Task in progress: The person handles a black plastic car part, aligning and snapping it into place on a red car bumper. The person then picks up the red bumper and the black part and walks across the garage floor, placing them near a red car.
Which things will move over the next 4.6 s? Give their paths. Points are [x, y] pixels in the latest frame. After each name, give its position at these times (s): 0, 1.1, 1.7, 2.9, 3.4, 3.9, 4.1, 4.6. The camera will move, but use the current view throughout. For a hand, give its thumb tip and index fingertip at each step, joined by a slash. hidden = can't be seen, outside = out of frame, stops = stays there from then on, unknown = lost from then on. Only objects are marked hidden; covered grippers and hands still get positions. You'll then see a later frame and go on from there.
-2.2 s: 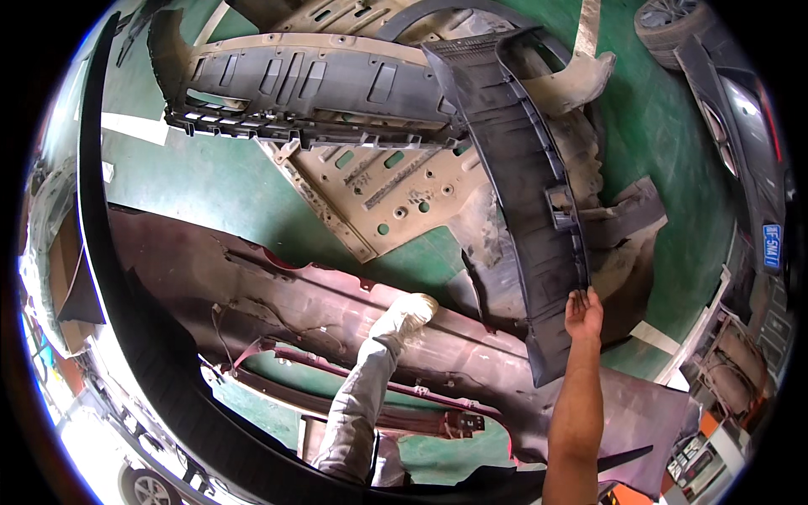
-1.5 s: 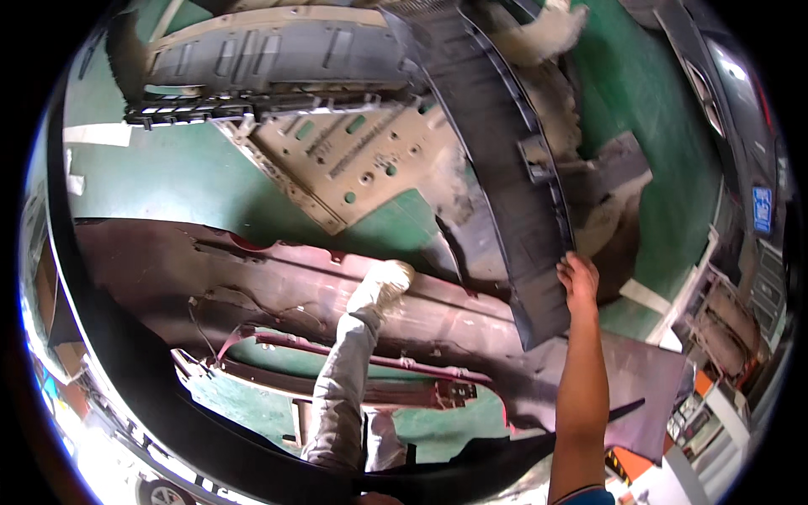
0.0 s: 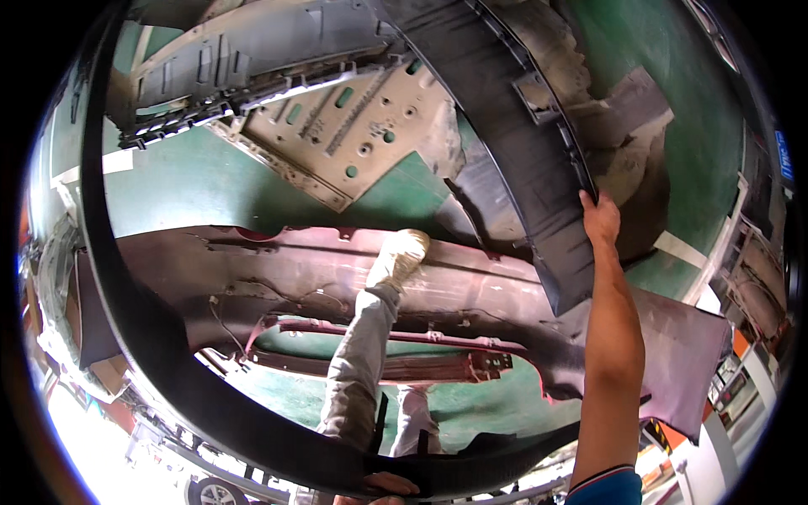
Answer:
dusty black plastic trunk trim panel: [511, 133] [388, 347] [410, 320] [291, 409] [291, 409] [291, 409] [291, 409] [336, 375]
clean black trunk trim panel with white sticker: [271, 448] outside outside [222, 410] [222, 377] [237, 378] [227, 380] [223, 381]
left hand: [401, 500]/[407, 488] outside outside [191, 383]/[194, 381] [181, 372]/[183, 362] [207, 374]/[202, 367] [221, 373]/[216, 366] [267, 368]/[265, 363]
right hand: [582, 191]/[596, 193] [556, 492]/[568, 483] [491, 400]/[500, 388] [262, 425]/[249, 412] [250, 403]/[240, 390] [256, 391]/[248, 372] [267, 395]/[259, 381] [369, 341]/[384, 327]

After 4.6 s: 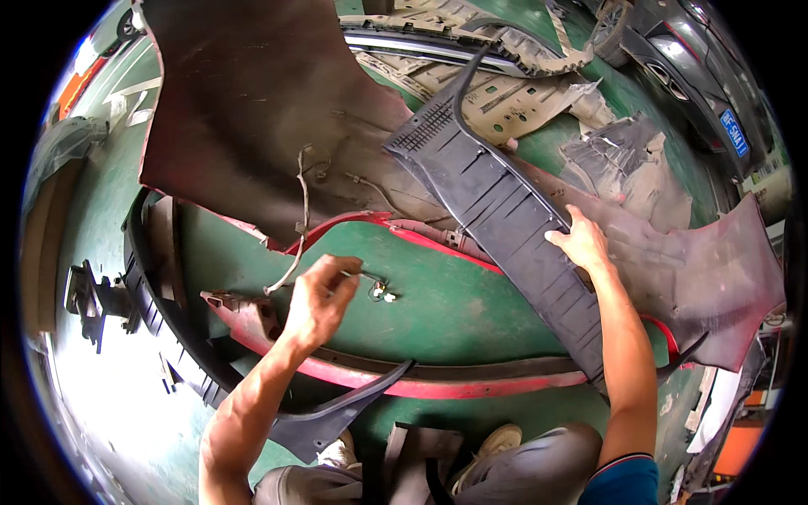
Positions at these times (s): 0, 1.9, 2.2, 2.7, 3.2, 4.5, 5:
dusty black plastic trunk trim panel: [537, 249] [528, 412] [565, 417] [567, 388] [534, 277] [395, 275] [395, 275]
clean black trunk trim panel with white sticker: [189, 353] [189, 353] [189, 353] [189, 353] [189, 353] [162, 335] [106, 335]
small metal retaining clip: hidden hidden hidden hidden [366, 270] [183, 400] hidden
small metal retaining clip: hidden [598, 316] [594, 310] [580, 302] [569, 235] hidden hidden
left hand: [353, 281]/[355, 268] [412, 199]/[381, 179] [407, 196]/[374, 189] [426, 225]/[405, 222] [374, 287]/[358, 272] [185, 403]/[178, 402] [101, 402]/[106, 397]
right hand: [553, 234]/[572, 206] [606, 322]/[603, 285] [607, 319]/[598, 283] [595, 317]/[590, 285] [589, 249]/[587, 223] [219, 381]/[220, 340] [156, 357]/[140, 284]

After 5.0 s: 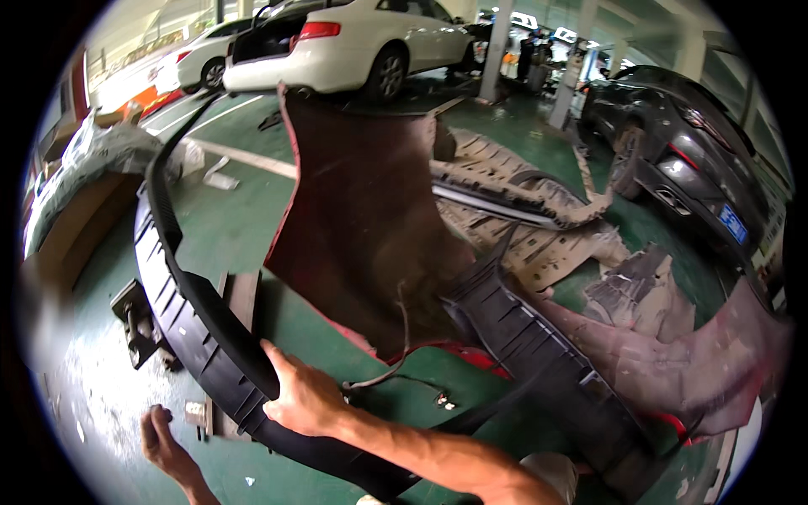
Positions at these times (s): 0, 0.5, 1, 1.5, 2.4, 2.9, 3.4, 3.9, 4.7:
clean black trunk trim panel with white sticker: [221, 366] [455, 497] [467, 497] [429, 456] [333, 485] [349, 478] [349, 464] [360, 459] [354, 464]
left hand: [154, 413]/[161, 412] [136, 357]/[126, 338] [173, 385]/[185, 373] [200, 425]/[217, 427] [331, 387]/[320, 380] [333, 383]/[325, 373] [334, 383]/[328, 372] [331, 382]/[325, 373] [328, 383]/[320, 374]
right hand: [272, 403]/[270, 342] [600, 449]/[566, 358] [634, 500]/[610, 459] [630, 474]/[601, 446] [484, 465]/[459, 417] [482, 466]/[454, 418] [482, 464]/[453, 419] [483, 463]/[453, 418] [486, 459]/[453, 417]

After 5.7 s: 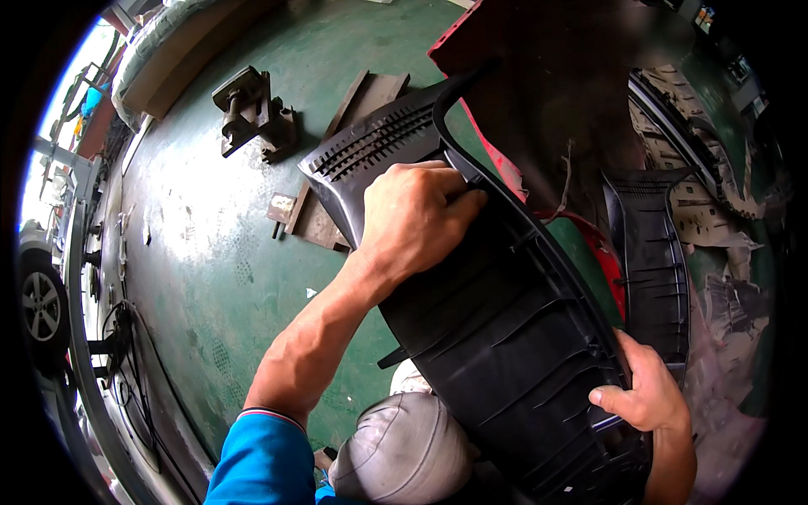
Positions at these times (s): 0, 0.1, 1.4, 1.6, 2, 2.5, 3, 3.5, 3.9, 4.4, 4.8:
dusty black plastic trunk trim panel: [654, 290] [654, 290] [654, 290] [654, 290] [654, 290] [654, 290] [654, 290] [654, 290] [654, 290] [641, 353] [673, 309]
clean black trunk trim panel with white sticker: [524, 366] [525, 367] [534, 365] [536, 365] [529, 366] [541, 386] [553, 402] [599, 461] [545, 485] outside outside
left hand: [476, 200]/[459, 196] [476, 200]/[460, 195] [481, 203]/[475, 184] [481, 214]/[471, 188] [477, 204]/[465, 191] [470, 202]/[466, 192] [464, 201]/[454, 200] [358, 127]/[364, 93] [406, 231]/[402, 221] [385, 278]/[365, 229] [715, 264]/[713, 228]
right hand: [598, 398]/[594, 325] [598, 398]/[594, 325] [594, 401]/[593, 332] [592, 402]/[592, 333] [590, 403]/[591, 333] [586, 405]/[590, 327] [609, 466]/[616, 400] outside outside/[571, 502] [663, 371]/[673, 360] [714, 323]/[713, 326]

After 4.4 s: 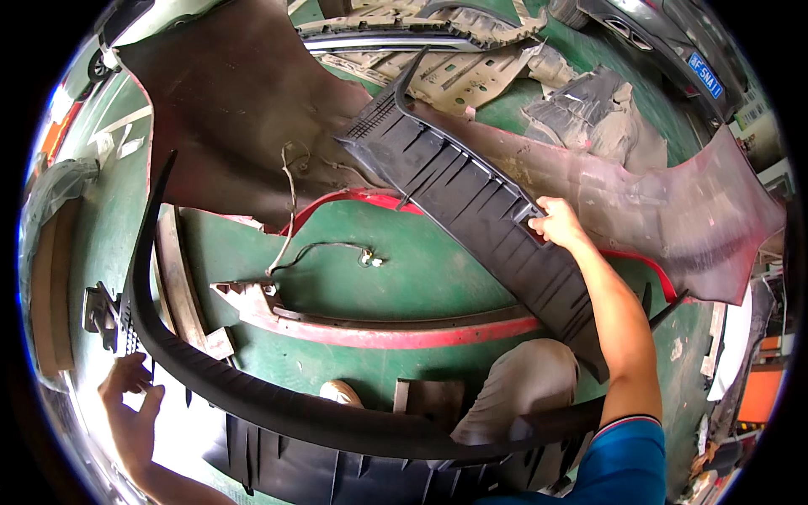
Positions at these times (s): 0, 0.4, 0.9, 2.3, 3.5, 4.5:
dusty black plastic trunk trim panel: [495, 227] [444, 180] [381, 189] [379, 205] [436, 218] [387, 236]
clean black trunk trim panel with white sticker: [391, 467] [391, 467] [391, 467] [391, 467] [391, 467] [333, 405]
left hand: [155, 378]/[144, 362] [329, 145]/[315, 121] [365, 123]/[346, 119] [357, 119]/[354, 103] [218, 406]/[205, 355] [296, 385]/[283, 368]
right hand: [527, 220]/[534, 201] [481, 151]/[498, 150] [434, 150]/[463, 157] [434, 166]/[461, 173] [458, 183]/[472, 180] [423, 377]/[389, 312]

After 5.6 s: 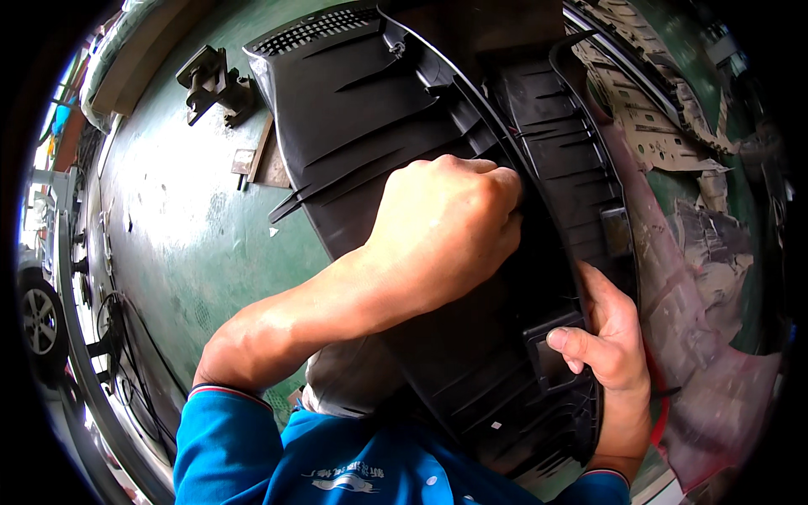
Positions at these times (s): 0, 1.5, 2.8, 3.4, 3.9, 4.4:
dusty black plastic trunk trim panel: [581, 208] [581, 208] [572, 234] [603, 159] [576, 106] [565, 116]
clean black trunk trim panel with white sticker: [486, 322] [483, 320] [435, 375] stops
small metal retaining clip: [396, 50] [409, 67] hidden hidden hidden hidden
left hand: [500, 216]/[499, 199] [502, 235]/[502, 208] [418, 221]/[476, 209] [576, 134]/[570, 106] [628, 20]/[656, 20] [619, 59]/[628, 62]
right hand: [555, 336]/[552, 258] [547, 326]/[539, 252] [616, 337]/[629, 315] [677, 299]/[683, 280] [719, 252]/[721, 215] [693, 213]/[699, 212]

